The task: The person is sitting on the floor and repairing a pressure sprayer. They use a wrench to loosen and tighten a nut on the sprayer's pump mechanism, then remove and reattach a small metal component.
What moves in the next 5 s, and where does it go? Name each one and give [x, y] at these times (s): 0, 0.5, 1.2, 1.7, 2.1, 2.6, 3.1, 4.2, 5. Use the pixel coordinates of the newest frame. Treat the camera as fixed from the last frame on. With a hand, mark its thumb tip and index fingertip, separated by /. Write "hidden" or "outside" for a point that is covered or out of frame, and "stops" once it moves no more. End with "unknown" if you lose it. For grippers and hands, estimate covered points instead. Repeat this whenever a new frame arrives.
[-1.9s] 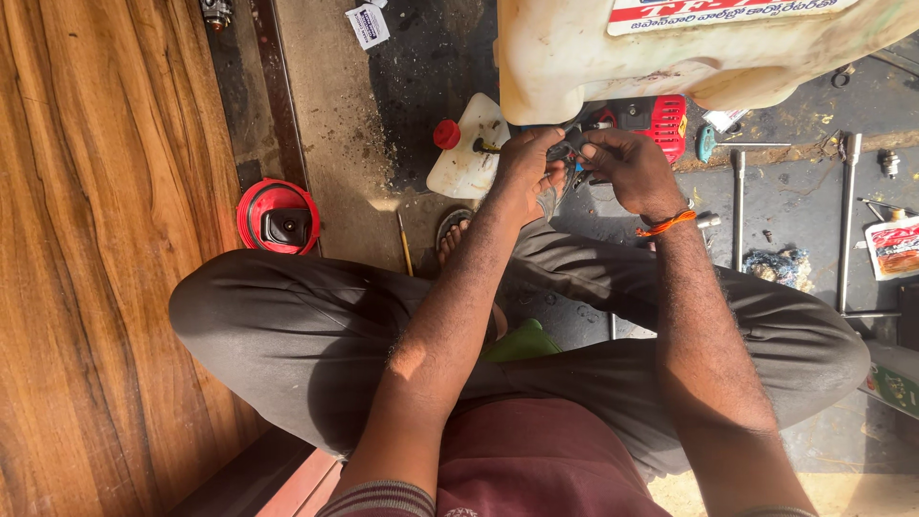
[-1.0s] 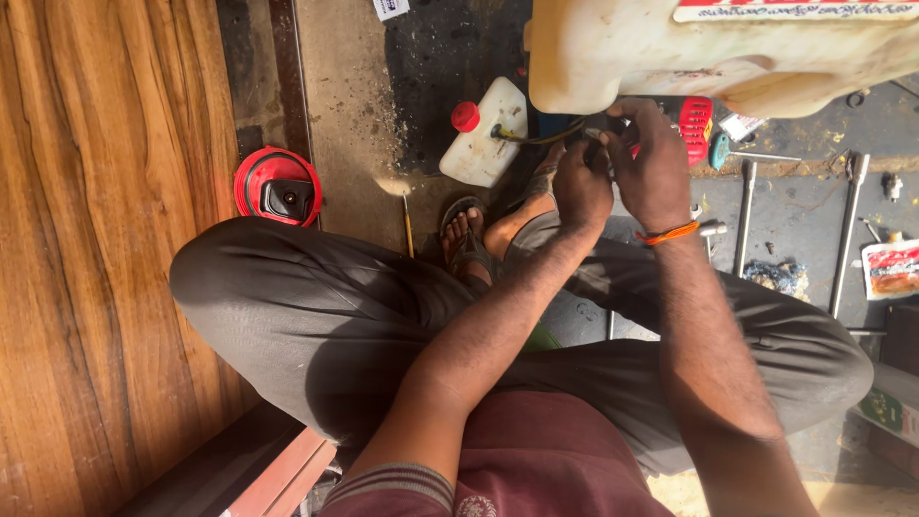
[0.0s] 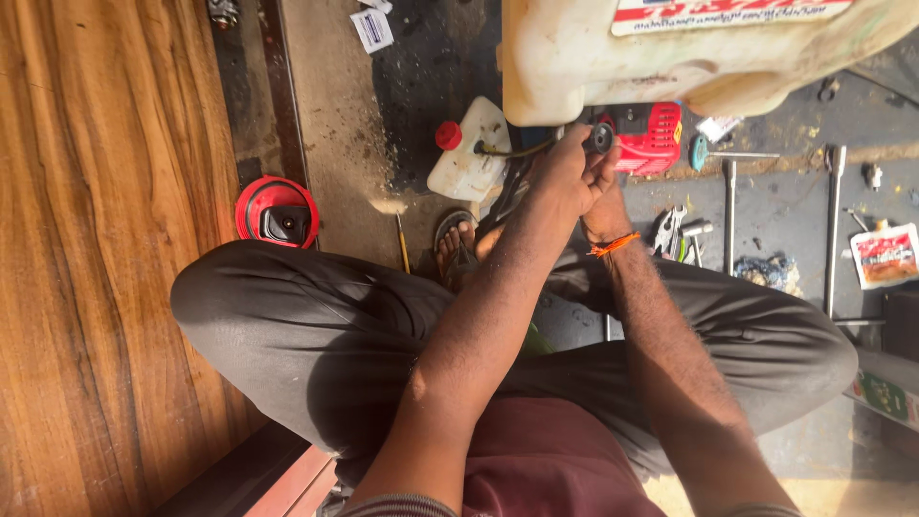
black tape roll: [600, 138] [578, 137] [571, 155] [589, 152] [596, 158] [577, 136] [569, 142] [574, 151] [595, 135]
left hand: [587, 129]/[598, 137] [561, 127]/[580, 139] [570, 135]/[577, 151] [577, 145]/[576, 146] [577, 149]/[574, 150] [589, 155]/[576, 149] [600, 161]/[593, 165] [569, 134]/[580, 149] [587, 147]/[580, 140]
right hand: [585, 152]/[569, 146] [563, 169]/[558, 157] [589, 168]/[599, 149] [584, 168]/[602, 155] [596, 160]/[613, 157] [573, 140]/[586, 115] [596, 151]/[592, 113] [595, 163]/[610, 149] [598, 134]/[618, 120]

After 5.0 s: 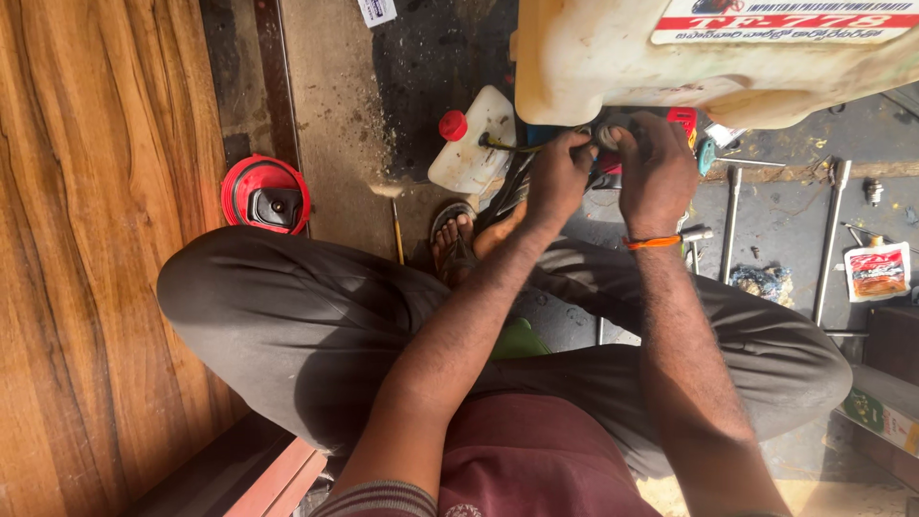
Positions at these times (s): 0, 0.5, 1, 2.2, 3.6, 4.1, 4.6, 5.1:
black tape roll: [609, 135] [592, 135] [602, 129] [585, 156] [601, 134] [607, 118] [591, 151] [598, 151]
left hand: [596, 144]/[589, 136] [608, 153]/[599, 157] [589, 118]/[605, 130] [587, 127]/[590, 134] [588, 124]/[602, 132] [594, 115]/[613, 119] [585, 132]/[590, 144] [586, 130]/[585, 128]
right hand: [612, 134]/[634, 121] [610, 151]/[607, 116] [617, 165]/[616, 145] [604, 165]/[625, 152] [623, 155]/[624, 140] [587, 156]/[589, 139] [610, 149]/[633, 140] [601, 159]/[618, 149]

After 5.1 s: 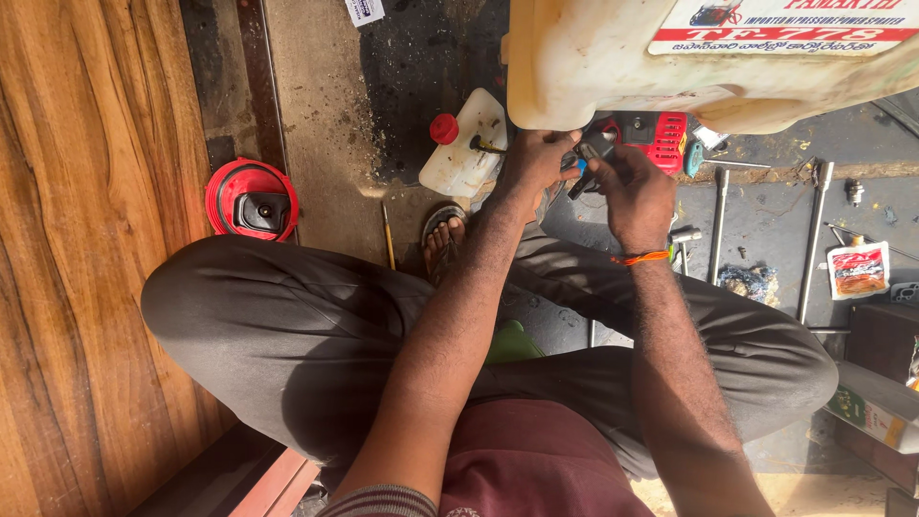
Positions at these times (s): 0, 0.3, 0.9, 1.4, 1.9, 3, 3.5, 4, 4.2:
black tape roll: [589, 154] [597, 140] [582, 144] [592, 149] [575, 136] [605, 139] [598, 135] [570, 138] [574, 136]
left hand: [577, 133]/[576, 130] [583, 140]/[582, 133] [589, 166]/[578, 151] [587, 134]/[591, 151] [567, 122]/[576, 137] [578, 133]/[581, 136] [596, 152]/[587, 143] [597, 155]/[590, 143] [589, 141]/[582, 137]
right hand: [592, 163]/[609, 153] [604, 136]/[627, 124] [591, 153]/[594, 120] [631, 143]/[623, 134] [567, 159]/[563, 139] [616, 135]/[634, 129] [593, 149]/[603, 114] [585, 185]/[567, 149] [596, 164]/[578, 138]

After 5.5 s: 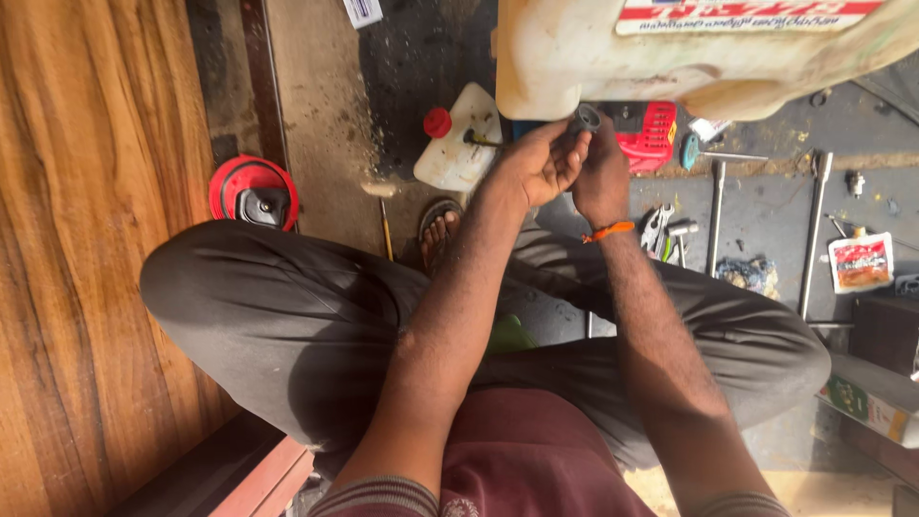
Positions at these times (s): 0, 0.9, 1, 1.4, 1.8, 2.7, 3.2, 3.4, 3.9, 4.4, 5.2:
black tape roll: [586, 118] [583, 132] [576, 142] [594, 137] [574, 146] [585, 130] [564, 138] [597, 133] [597, 117] [577, 151] [580, 129]
left hand: [566, 116]/[581, 129] [578, 114]/[586, 124] [577, 117]/[583, 122] [582, 122]/[582, 131] [583, 121]/[581, 126] [595, 144]/[583, 147] [587, 143]/[580, 149] [581, 126]/[599, 136] [575, 117]/[588, 119] [571, 127]/[579, 147] [587, 140]/[586, 145]
right hand: [571, 146]/[582, 116] [594, 147]/[609, 126] [591, 148]/[608, 132] [587, 157]/[603, 136] [588, 153]/[610, 134] [597, 128]/[599, 107] [582, 129]/[583, 123] [627, 130]/[628, 123] [596, 138]/[605, 130] [588, 154]/[607, 133] [594, 141]/[598, 114]

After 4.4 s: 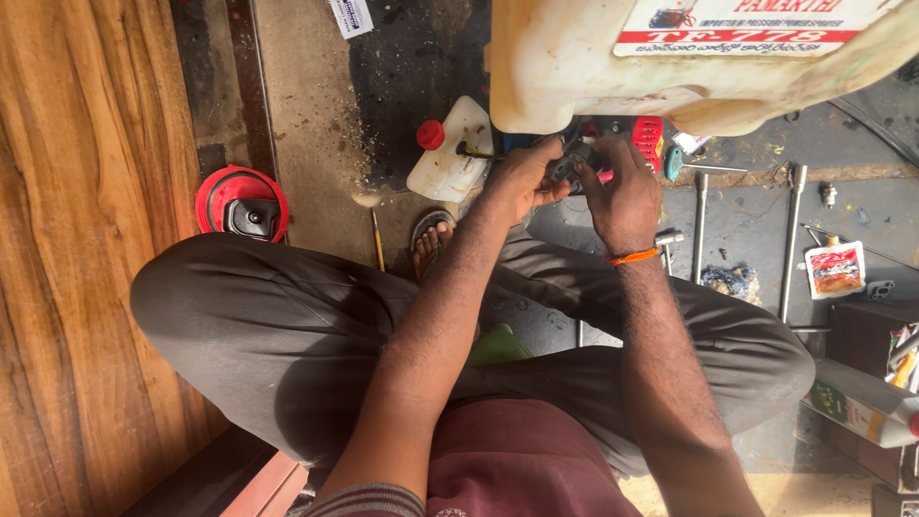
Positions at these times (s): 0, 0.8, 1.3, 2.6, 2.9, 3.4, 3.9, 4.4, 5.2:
black tape roll: [567, 164] [570, 142] [560, 149] [566, 165] [587, 156] [563, 145] [572, 150] [562, 138] [557, 168]
left hand: [561, 140]/[569, 159] [577, 153]/[575, 158] [576, 165]/[568, 169] [560, 146]/[566, 140] [568, 151]/[570, 148] [573, 160]/[564, 162] [567, 144]/[572, 154] [558, 128]/[565, 141] [555, 146]/[563, 145]
right hand: [579, 167]/[597, 146] [586, 154]/[590, 128] [564, 152]/[573, 142] [577, 175]/[595, 159] [589, 160]/[603, 154] [574, 146]/[580, 130] [589, 148]/[581, 134] [561, 165]/[558, 151] [576, 174]/[596, 156]

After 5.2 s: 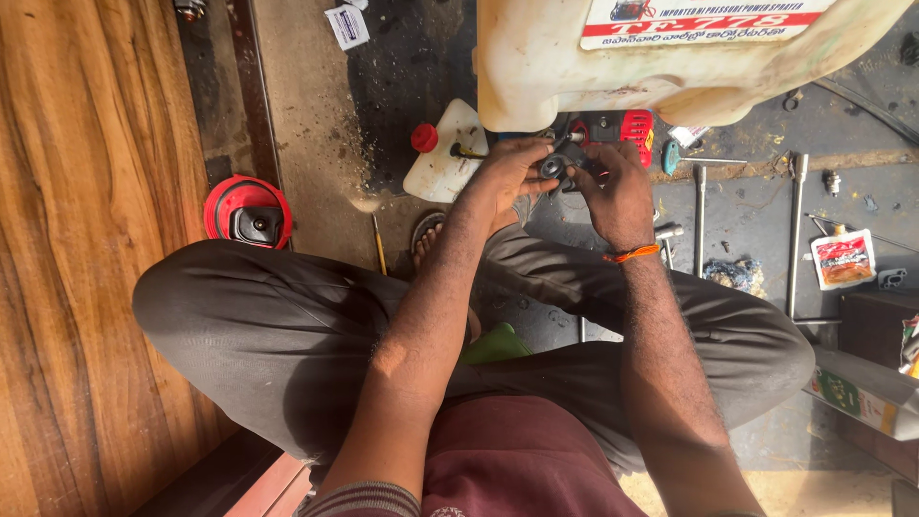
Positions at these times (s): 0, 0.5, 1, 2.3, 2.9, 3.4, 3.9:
black tape roll: [551, 167] [550, 166] [565, 142] [535, 155] [556, 149] [546, 157] [572, 151]
left hand: [549, 145]/[557, 144] [548, 143]/[559, 148] [560, 154]/[553, 154] [565, 169]/[554, 168] [546, 135]/[552, 154] [546, 139]/[545, 152] [553, 157]/[550, 150]
right hand: [568, 172]/[588, 153] [570, 177]/[591, 163] [564, 154]/[574, 126] [546, 153]/[553, 140] [558, 179]/[552, 151] [558, 178]/[564, 160] [571, 171]/[585, 157]

